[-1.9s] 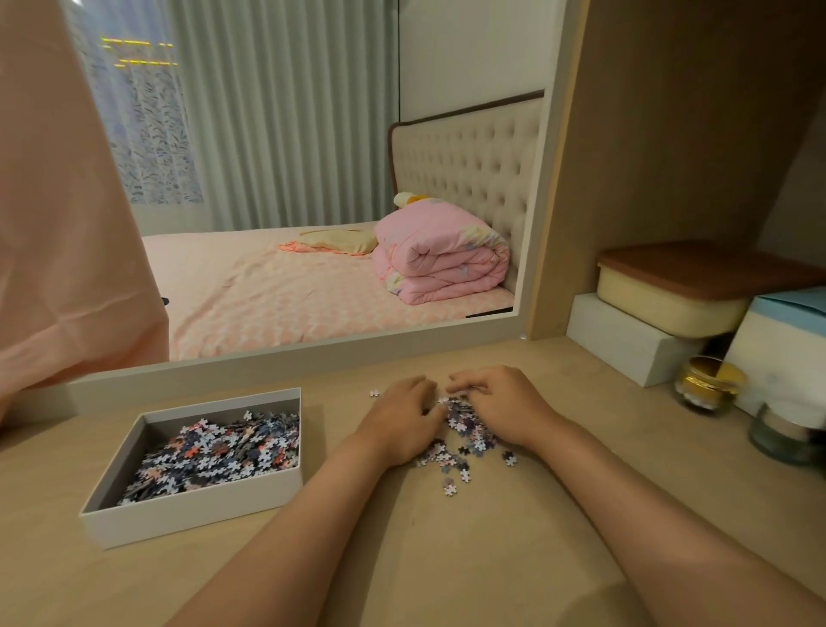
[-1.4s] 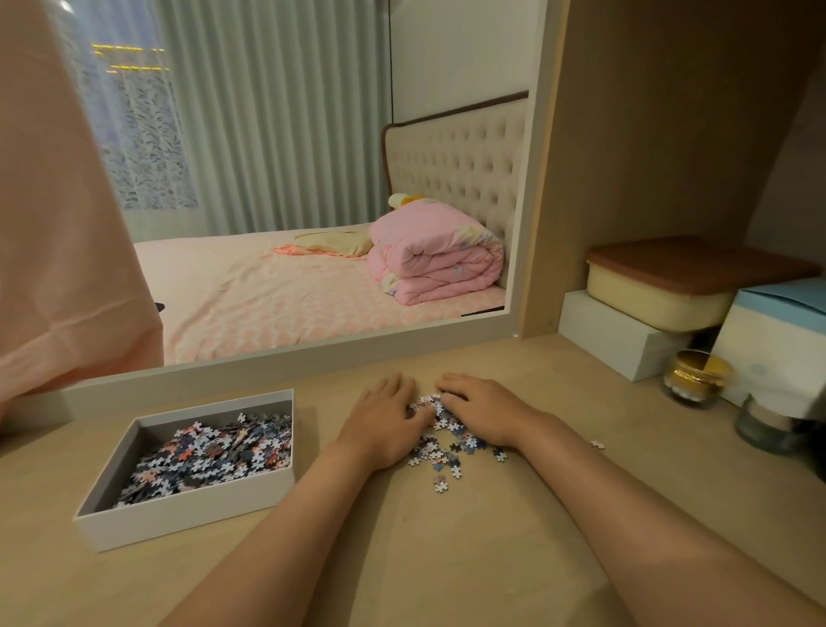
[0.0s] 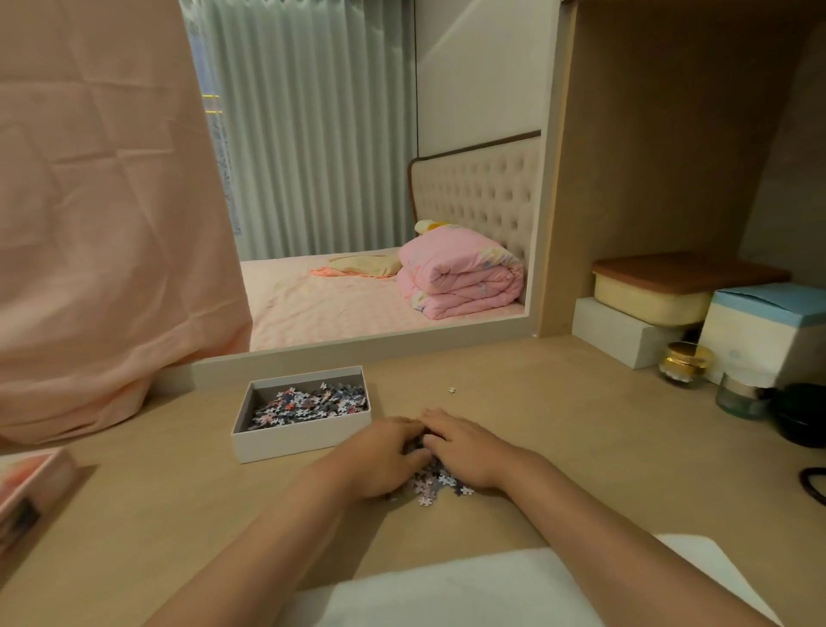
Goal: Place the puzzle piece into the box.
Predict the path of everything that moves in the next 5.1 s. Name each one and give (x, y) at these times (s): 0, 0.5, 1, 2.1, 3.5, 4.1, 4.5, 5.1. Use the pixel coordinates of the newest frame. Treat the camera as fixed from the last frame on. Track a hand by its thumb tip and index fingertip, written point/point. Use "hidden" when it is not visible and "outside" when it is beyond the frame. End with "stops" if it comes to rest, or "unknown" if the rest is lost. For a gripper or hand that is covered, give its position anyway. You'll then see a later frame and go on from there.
loose jigsaw puzzle pieces: (432, 476) (420, 469) (399, 476) (347, 502) (331, 489) (310, 498) (313, 493) (309, 389)
left hand: (431, 446)/(439, 427) (381, 411)/(381, 373) (379, 439)/(395, 424) (317, 436)/(318, 389) (328, 500)/(325, 441) (301, 462)/(305, 442) (307, 478)/(310, 465) (298, 388)/(305, 384)
right hand: (426, 433)/(412, 420) (426, 404)/(432, 386) (390, 453)/(390, 414) (347, 421)/(345, 383) (338, 421)/(321, 402) (314, 476)/(310, 440) (315, 477)/(315, 462) (323, 382)/(318, 378)

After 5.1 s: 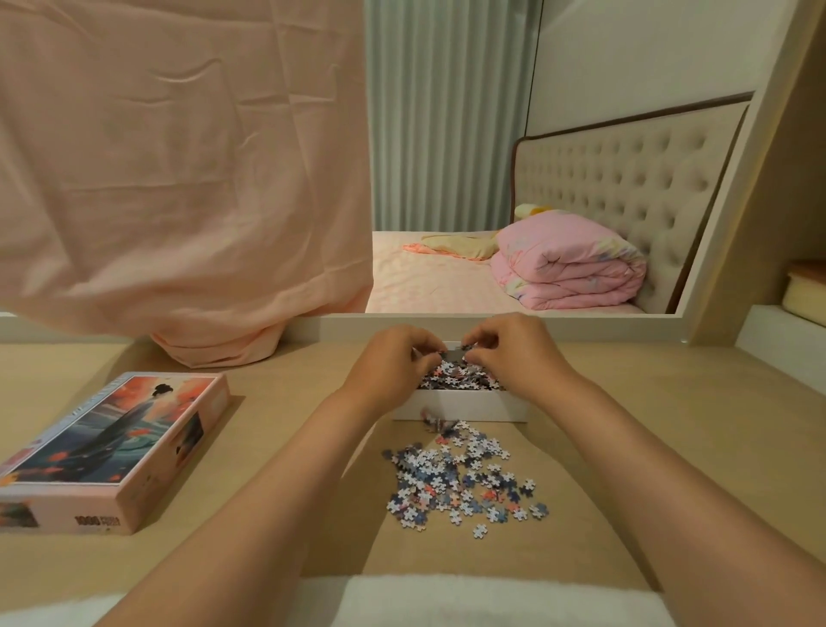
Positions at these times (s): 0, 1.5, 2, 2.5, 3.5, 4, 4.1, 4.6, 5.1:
loose jigsaw puzzle pieces: (454, 358) (441, 461) (450, 368) (461, 490) (447, 473) (444, 453) (444, 420) (460, 373) (472, 490)
left hand: (440, 355)/(446, 352) (428, 450)/(438, 443) (435, 374)/(442, 375) (430, 375)/(437, 371) (437, 481)/(432, 440) (428, 451)/(432, 450) (432, 430)/(434, 432) (447, 358)/(455, 366) (432, 426)/(429, 425)
right hand: (467, 353)/(461, 348) (443, 456)/(440, 449) (466, 359)/(464, 357) (473, 376)/(459, 376) (437, 495)/(429, 428) (445, 449)/(446, 444) (450, 413)/(451, 410) (471, 371)/(462, 362) (469, 381)/(450, 375)

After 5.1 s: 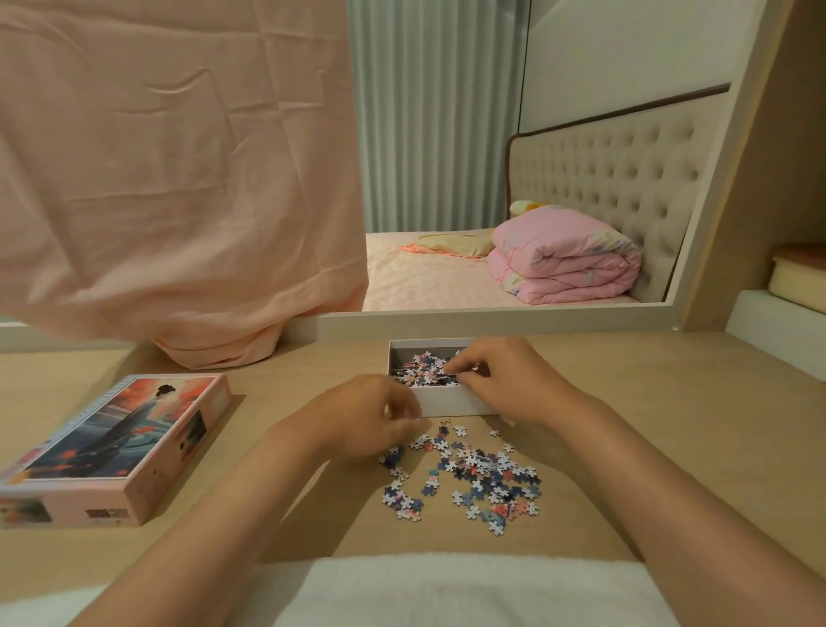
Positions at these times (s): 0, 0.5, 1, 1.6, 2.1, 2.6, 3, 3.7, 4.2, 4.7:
loose jigsaw puzzle pieces: (465, 476) (457, 471) (454, 460) (449, 447) (450, 448) (450, 353) (456, 474) (456, 474) (451, 468) (466, 474)
left hand: (425, 416)/(423, 416) (423, 452)/(430, 431) (439, 461)/(441, 433) (449, 457)/(446, 432) (442, 446)/(437, 444) (434, 341)/(440, 345) (432, 363)/(443, 353) (430, 377)/(442, 348) (411, 456)/(421, 440) (461, 507)/(446, 422)
right hand: (460, 372)/(441, 366) (455, 424)/(431, 423) (464, 478)/(455, 432) (446, 461)/(447, 431) (463, 457)/(462, 448) (466, 346)/(461, 344) (465, 357)/(443, 353) (445, 378)/(430, 356) (474, 425)/(443, 442) (533, 531)/(496, 448)

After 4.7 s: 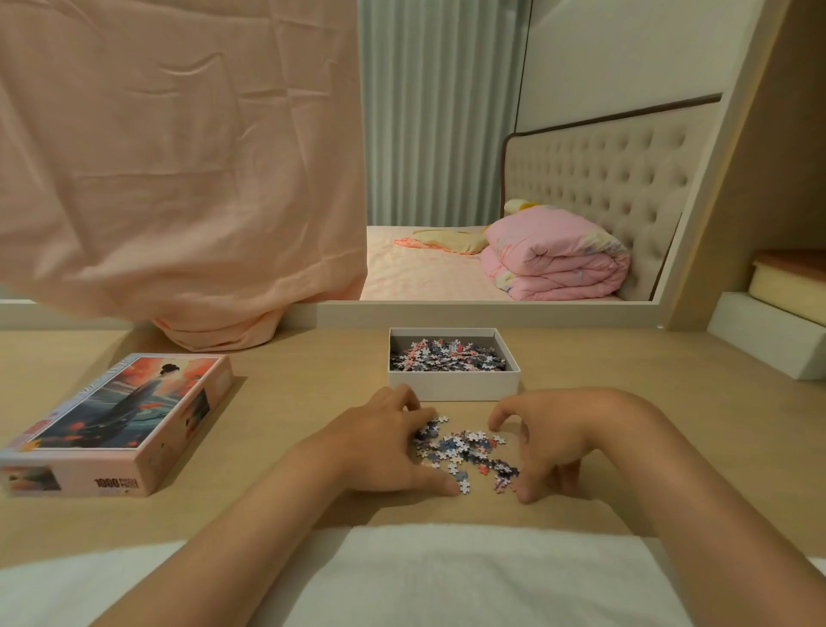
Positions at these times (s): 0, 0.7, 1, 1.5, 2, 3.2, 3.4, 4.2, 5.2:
loose jigsaw puzzle pieces: (462, 454) (442, 437) (435, 427) (443, 357) (449, 347) (449, 438) (449, 436) (451, 436) (437, 431)
left hand: (459, 482)/(444, 405) (437, 453)/(438, 409) (436, 429)/(437, 413) (438, 368)/(434, 366) (437, 333)/(440, 335) (423, 433)/(426, 408) (432, 431)/(436, 410) (434, 434)/(430, 397) (438, 433)/(441, 418)
right hand: (525, 505)/(491, 431) (442, 463)/(455, 433) (436, 440)/(437, 421) (459, 370)/(461, 367) (466, 338)/(455, 336) (466, 407)/(441, 405) (464, 416)/(428, 417) (482, 442)/(469, 416) (436, 445)/(439, 425)

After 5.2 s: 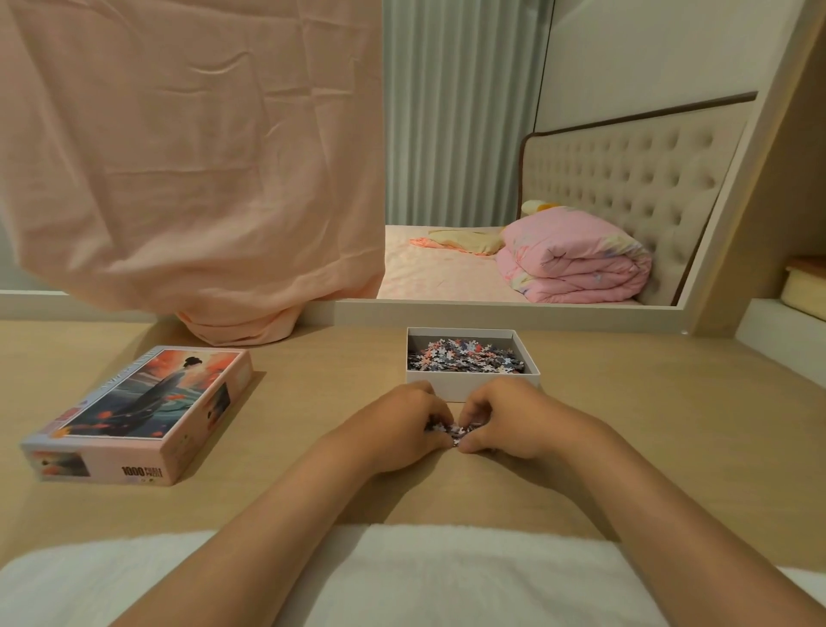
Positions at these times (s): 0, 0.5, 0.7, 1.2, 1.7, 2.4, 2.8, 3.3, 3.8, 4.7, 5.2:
loose jigsaw puzzle pieces: (454, 432) (455, 427) (457, 413) (466, 347) (453, 440) (457, 437) (457, 436) (459, 434) (455, 430) (460, 349) (461, 439)
left hand: (456, 434)/(458, 418) (448, 424)/(457, 417) (452, 410)/(455, 408) (459, 339)/(462, 338) (440, 376)/(454, 372) (427, 435)/(433, 416) (443, 419)/(447, 404) (450, 438)/(448, 411) (451, 431)/(458, 423) (448, 346)/(453, 337) (456, 439)/(458, 420)
right hand: (454, 446)/(457, 425) (469, 430)/(464, 437) (476, 416)/(467, 415) (474, 345)/(468, 331) (474, 382)/(457, 382) (484, 453)/(501, 439) (469, 444)/(478, 431) (460, 448)/(453, 411) (453, 441)/(458, 439) (479, 344)/(472, 345) (471, 457)/(465, 439)

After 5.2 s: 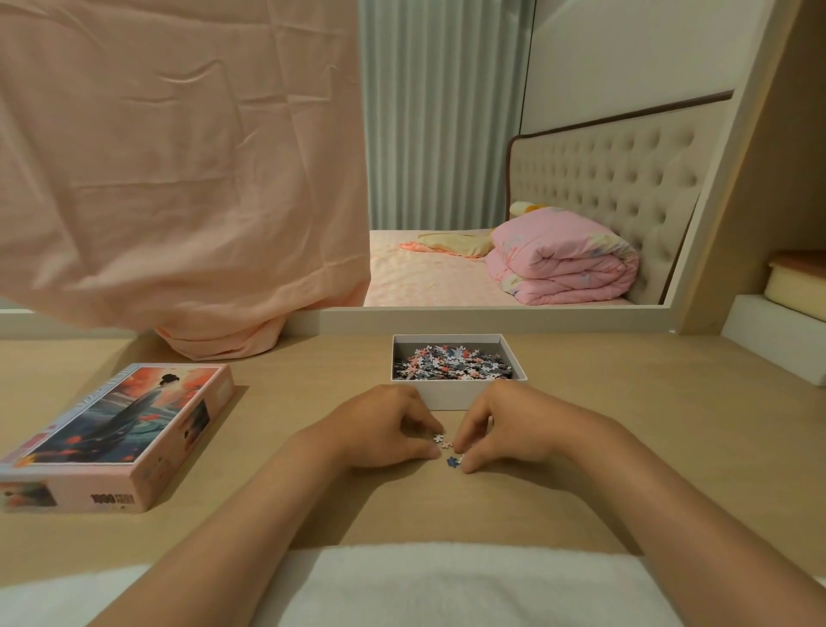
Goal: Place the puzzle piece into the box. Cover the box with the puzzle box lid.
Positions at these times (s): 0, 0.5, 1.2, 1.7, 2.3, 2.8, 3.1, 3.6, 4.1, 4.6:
loose jigsaw puzzle pieces: (448, 450) (448, 447) (458, 465) (458, 464) (448, 465) (452, 360) (406, 372) stops
pink illustrated puzzle box lid: (115, 424) (115, 424) (115, 424) (115, 424) (115, 424) (115, 424) (115, 424) (115, 424) (196, 400) (232, 397)
left hand: (443, 451)/(445, 430) (441, 450)/(439, 442) (434, 444)/(438, 434) (437, 359)/(445, 354) (420, 451)/(420, 447) (427, 354)/(430, 358) (426, 369)/(411, 337) (329, 364)/(306, 322) (268, 405)/(276, 389) (277, 407)/(254, 363)
right hand: (458, 469)/(451, 451) (458, 451)/(451, 435) (464, 355)/(459, 352) (462, 478)/(457, 462) (449, 466)/(441, 458) (469, 355)/(467, 351) (471, 369)/(482, 349) (375, 367)/(382, 332) (288, 396)/(298, 348) (298, 396)/(297, 350)

